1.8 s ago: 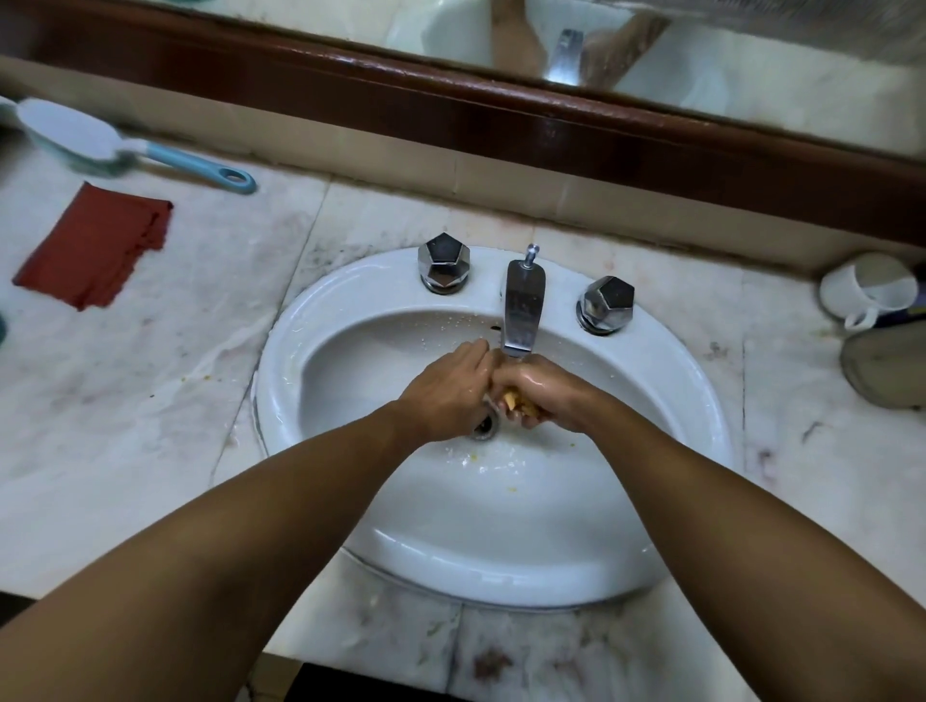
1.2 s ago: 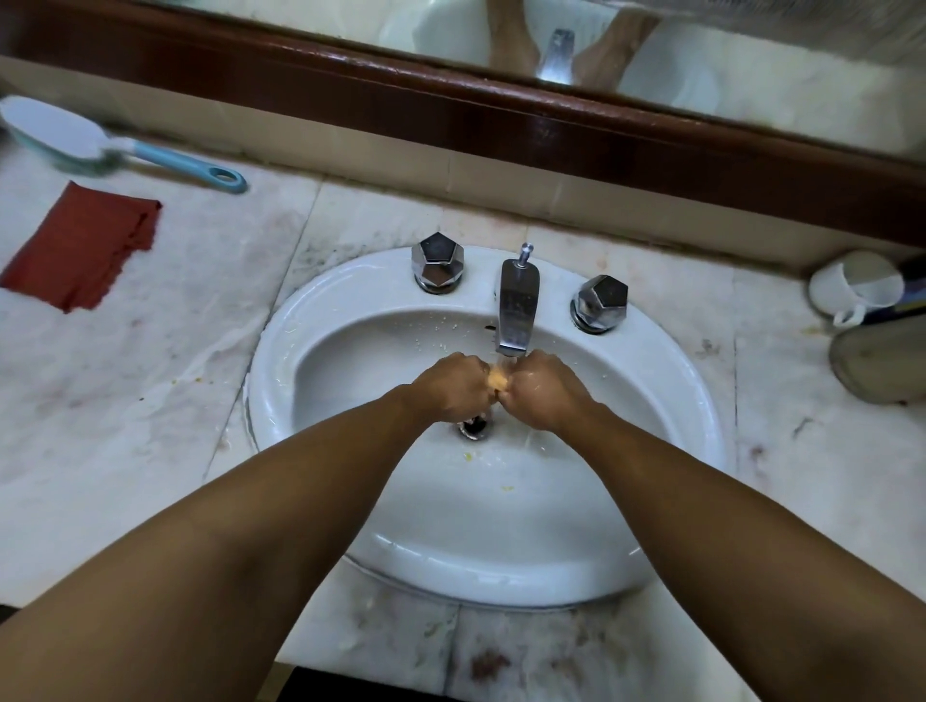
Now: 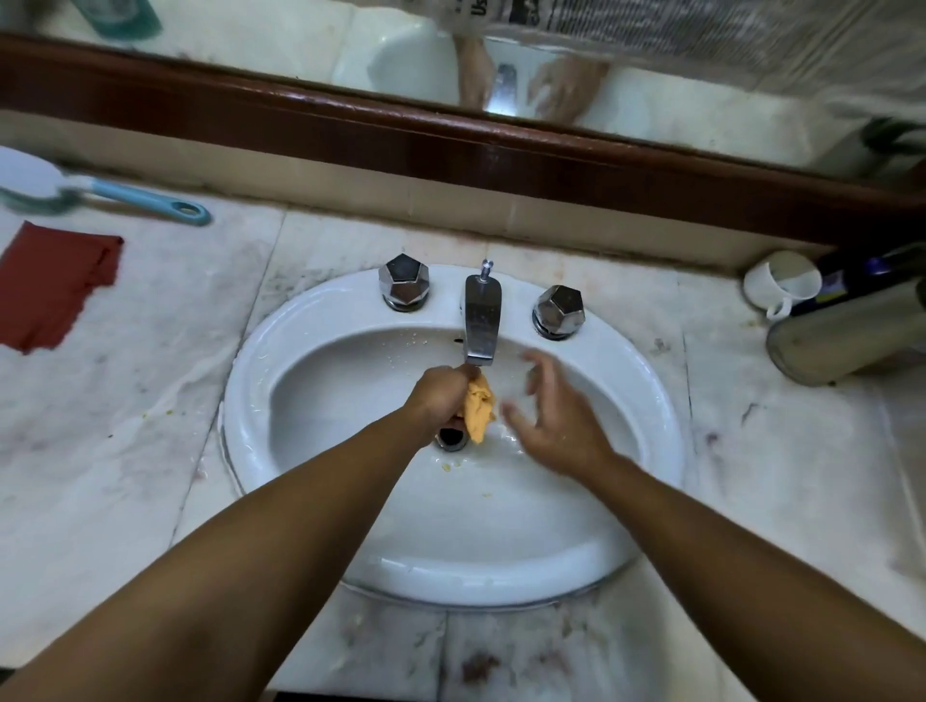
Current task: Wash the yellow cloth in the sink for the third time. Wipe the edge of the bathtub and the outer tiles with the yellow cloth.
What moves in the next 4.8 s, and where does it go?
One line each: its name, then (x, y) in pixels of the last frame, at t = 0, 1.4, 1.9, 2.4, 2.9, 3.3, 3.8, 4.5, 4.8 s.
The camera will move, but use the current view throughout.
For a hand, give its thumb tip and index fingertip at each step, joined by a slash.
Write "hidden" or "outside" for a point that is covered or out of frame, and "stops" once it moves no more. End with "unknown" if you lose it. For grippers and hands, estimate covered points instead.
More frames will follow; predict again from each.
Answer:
yellow cloth: (477, 407) hidden hidden (455, 385) (360, 403) outside hidden hidden hidden
left hand: (475, 375)/(484, 396) (439, 446)/(422, 440) (433, 444)/(423, 441) (447, 402)/(448, 394) (325, 445)/(332, 401) outside unknown
right hand: (500, 403)/(523, 355) (454, 454)/(468, 453) (462, 447)/(465, 443) (446, 436)/(448, 386) (375, 428)/(369, 369) outside unknown

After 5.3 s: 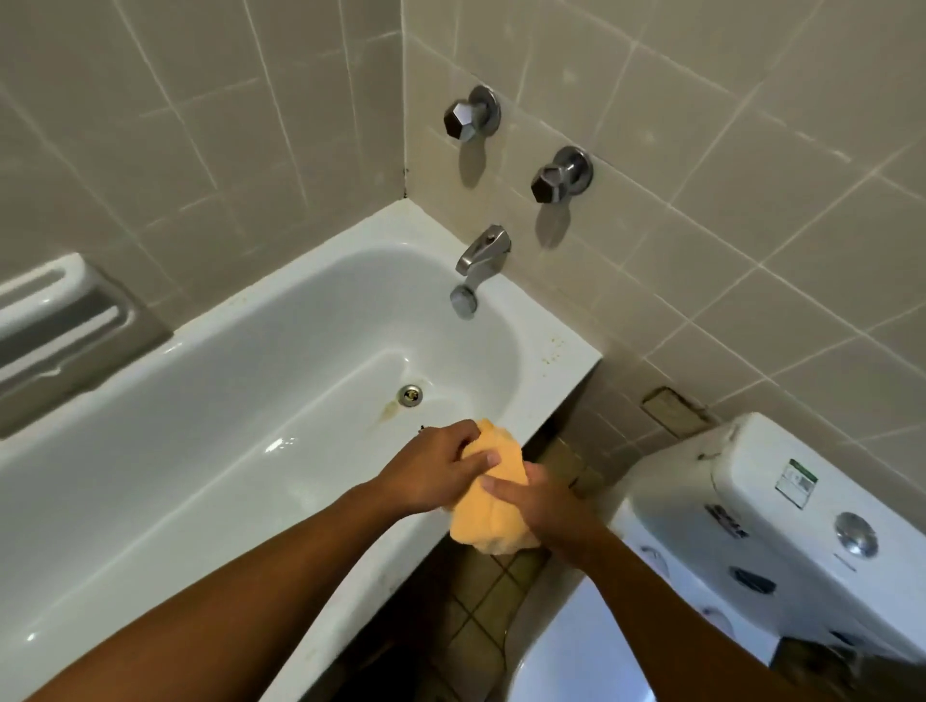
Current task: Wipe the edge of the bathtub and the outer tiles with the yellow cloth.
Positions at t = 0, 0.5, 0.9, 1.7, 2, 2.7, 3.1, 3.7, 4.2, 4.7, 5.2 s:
yellow cloth: (492, 492) (592, 341) (545, 325) (546, 345) (544, 365) (546, 338) (540, 332) (548, 360) (561, 350) (541, 378) (506, 418)
left hand: (496, 451)/(480, 458) (495, 409)/(493, 418) (501, 397)/(490, 423) (498, 399)/(489, 419) (497, 398)/(493, 425) (497, 396)/(495, 414) (498, 397)/(489, 422) (495, 400)/(488, 425) (495, 399)/(489, 427) (492, 404)/(495, 418) (479, 416)/(484, 433)
right hand: (482, 478)/(480, 467) (590, 331)/(587, 343) (539, 328)/(532, 323) (541, 350)/(547, 332) (538, 369)/(541, 353) (538, 340)/(541, 325) (532, 338)/(536, 321) (548, 368)/(546, 350) (552, 356)/(558, 345) (539, 384)/(542, 363) (509, 426)/(507, 404)

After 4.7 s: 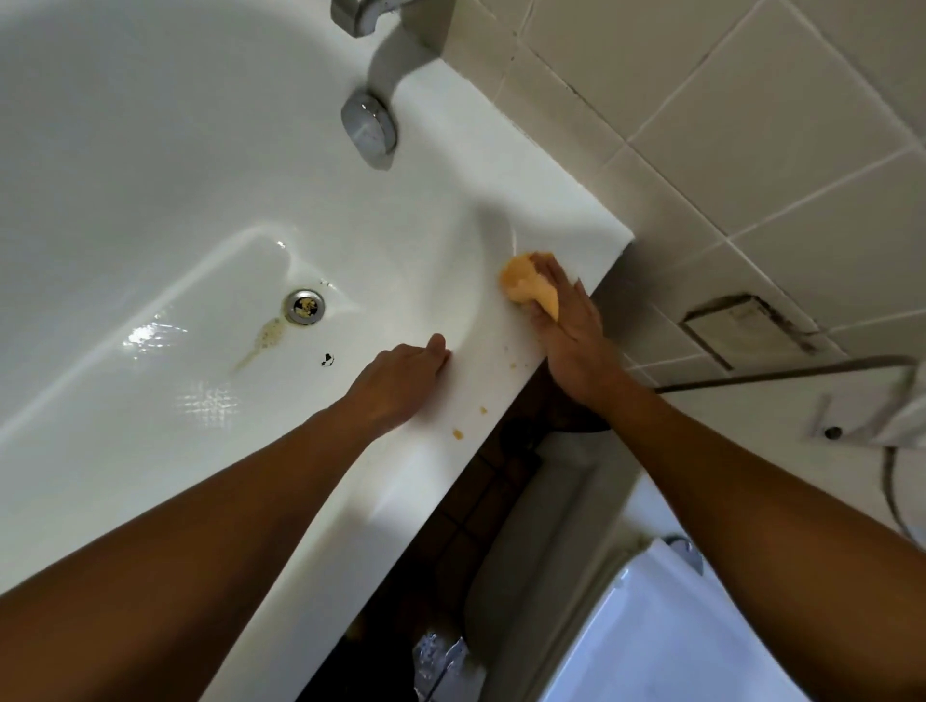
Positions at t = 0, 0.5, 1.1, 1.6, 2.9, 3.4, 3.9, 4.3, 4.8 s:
yellow cloth: (532, 287) (465, 373) (406, 452) (348, 516) outside outside outside outside outside
left hand: (435, 341)/(443, 363) (408, 378)/(421, 396) (353, 442)/(368, 455) (250, 547)/(302, 552) outside outside outside outside outside
right hand: (530, 299)/(535, 255) (473, 391)/(465, 343) (405, 470)/(398, 426) (350, 538)/(346, 487) outside outside outside outside outside

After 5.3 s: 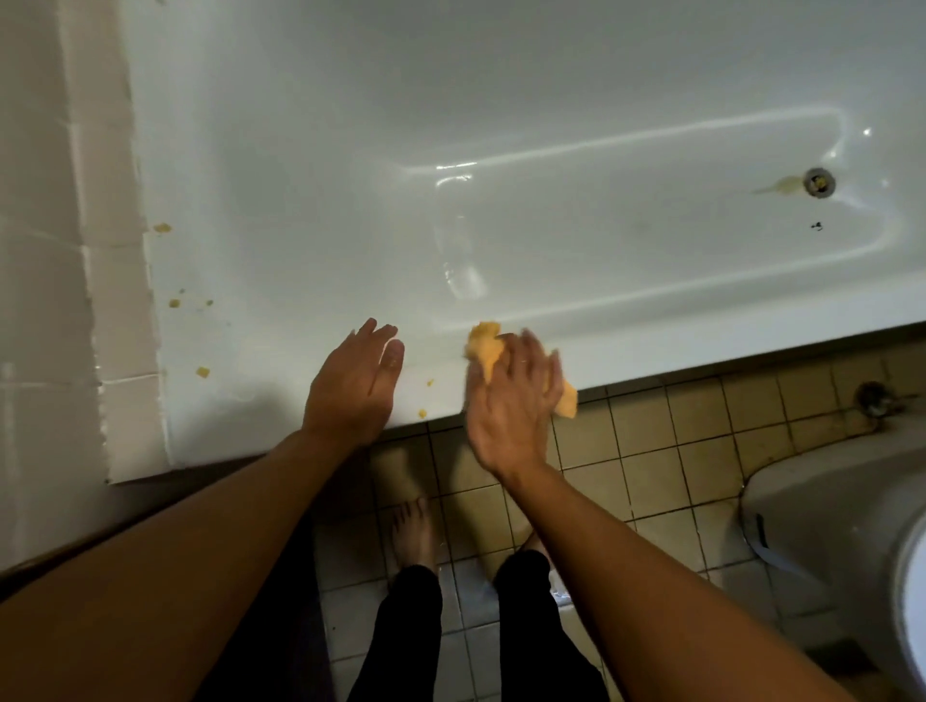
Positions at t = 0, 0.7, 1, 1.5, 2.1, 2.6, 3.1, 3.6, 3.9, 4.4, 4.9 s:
yellow cloth: (501, 359) (360, 389) (261, 386) (235, 393) (230, 396) (195, 357) (164, 239) (162, 184) (159, 151) (153, 92) (163, 13)
left hand: (394, 345)/(393, 331) (219, 374)/(237, 348) (163, 407)/(164, 378) (285, 403)/(286, 371) (256, 385)/(198, 364) (220, 335)/(161, 317) (187, 218)/(124, 202) (182, 162)/(123, 146) (173, 127)/(115, 108) (173, 76)/(113, 50) outside
right hand: (478, 364)/(488, 346) (331, 393)/(361, 355) (216, 387)/(282, 352) (310, 307)/(315, 334) (290, 374)/(304, 346) (296, 374)/(310, 347) (266, 323)/(290, 305) (247, 273)/(279, 248) (220, 215)/(271, 194) (182, 171)/(261, 131) (171, 155)/(256, 113)

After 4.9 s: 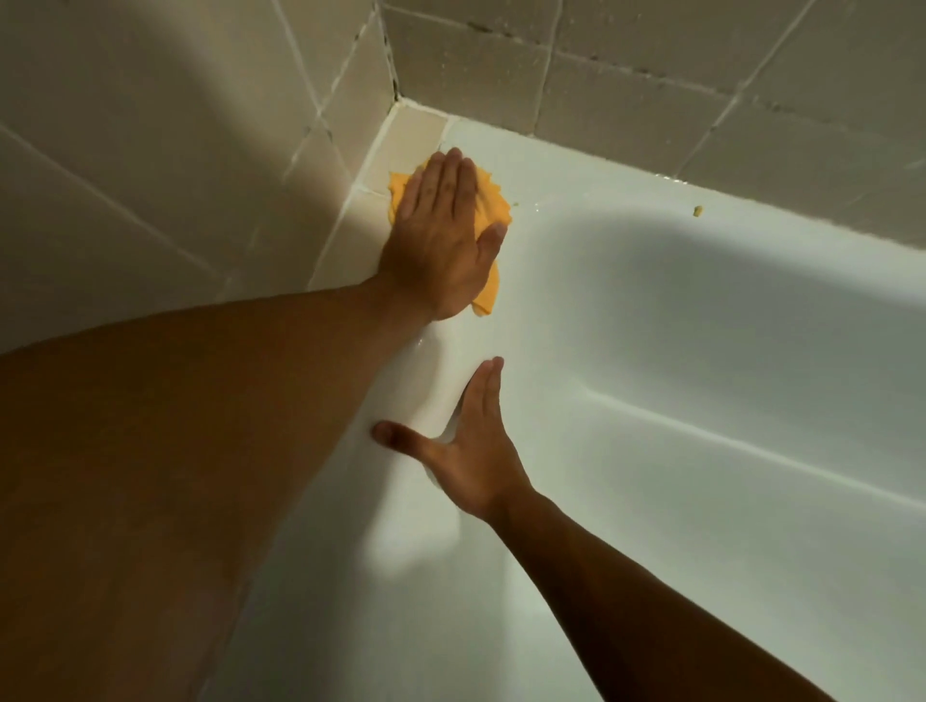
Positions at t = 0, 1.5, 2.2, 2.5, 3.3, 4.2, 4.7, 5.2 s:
yellow cloth: (457, 224) (483, 189) (491, 188) (486, 188) (518, 202) (479, 207) (489, 210) (523, 168)
left hand: (496, 219)/(457, 169) (419, 239)/(411, 198) (421, 233)/(414, 203) (426, 232)/(416, 202) (494, 180)/(477, 157) (460, 228)/(441, 217) (454, 212)/(441, 206) (503, 183)/(478, 165)
right hand: (376, 428)/(490, 356) (472, 207)/(470, 137) (496, 190)/(504, 183) (488, 189)/(499, 183) (505, 217)/(537, 258) (487, 258)/(498, 260) (533, 236)/(540, 241) (607, 161)/(600, 152)

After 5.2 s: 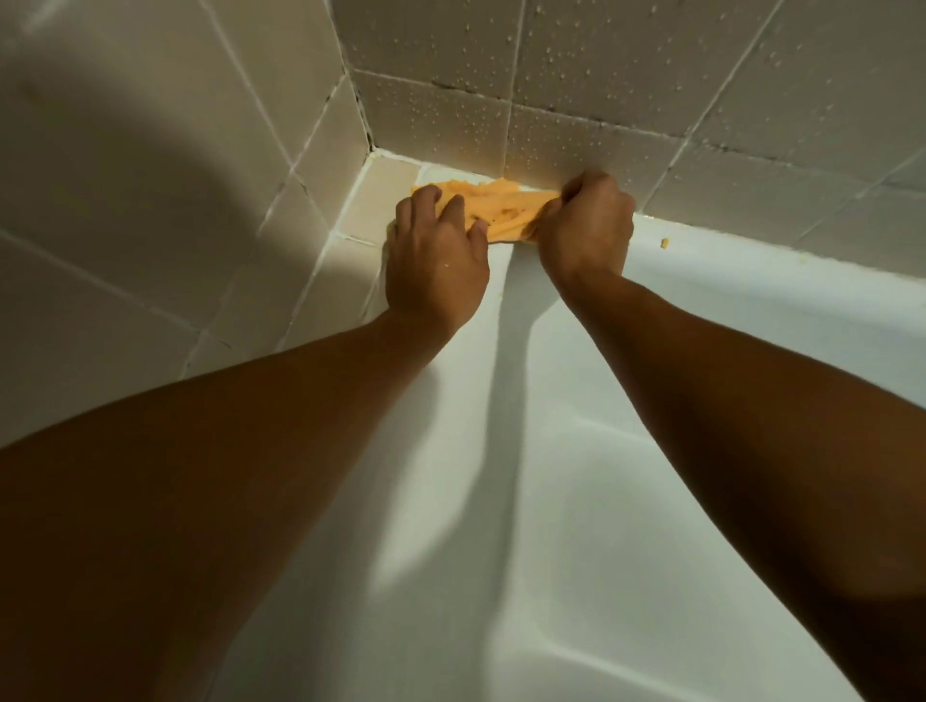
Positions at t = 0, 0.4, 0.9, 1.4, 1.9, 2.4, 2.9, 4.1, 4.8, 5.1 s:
yellow cloth: (493, 210) (492, 207) (491, 199) (475, 223) (448, 251) (453, 270) (437, 294) hidden hidden hidden
left hand: (474, 225)/(451, 208) (474, 214)/(444, 176) (486, 213)/(481, 169) (479, 244)/(484, 199) (476, 288)/(454, 244) (473, 287)/(458, 263) (431, 290)/(426, 275) unknown
right hand: (573, 201)/(566, 192) (521, 222)/(548, 207) (510, 231)/(511, 197) (495, 239)/(477, 209) (476, 286)/(451, 257) (491, 317)/(459, 278) (485, 343)/(448, 289) unknown

